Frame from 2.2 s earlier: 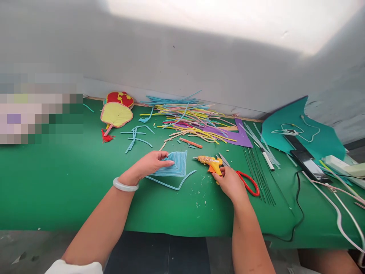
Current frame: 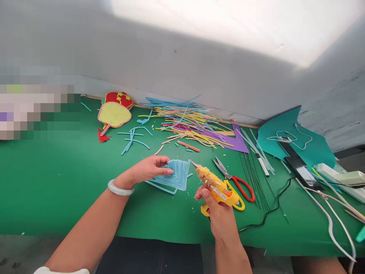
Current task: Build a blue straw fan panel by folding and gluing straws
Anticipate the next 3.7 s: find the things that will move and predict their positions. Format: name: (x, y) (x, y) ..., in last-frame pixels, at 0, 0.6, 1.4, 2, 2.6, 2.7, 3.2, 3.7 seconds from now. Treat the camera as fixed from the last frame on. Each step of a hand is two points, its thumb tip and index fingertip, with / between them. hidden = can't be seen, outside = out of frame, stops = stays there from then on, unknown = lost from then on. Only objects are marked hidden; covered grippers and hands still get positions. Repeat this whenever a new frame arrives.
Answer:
blue straw fan panel: (176, 174) (175, 174) (175, 173) (174, 170) (173, 168) (173, 167) (173, 165) (172, 162)
yellow hot glue gun: (216, 188) (215, 190) (213, 192) (212, 194) (212, 196) (211, 196) (211, 199) (211, 201)
left hand: (175, 172)/(171, 172) (175, 172)/(172, 172) (175, 172)/(171, 170) (173, 168)/(170, 167) (173, 166)/(170, 165) (173, 166)/(170, 165) (172, 165)/(170, 163) (172, 160)/(170, 159)
right hand: (202, 188)/(199, 195) (200, 189)/(199, 198) (199, 191)/(199, 202) (197, 193)/(199, 207) (198, 194)/(199, 211) (198, 195)/(199, 212) (198, 198)/(200, 215) (198, 198)/(198, 214)

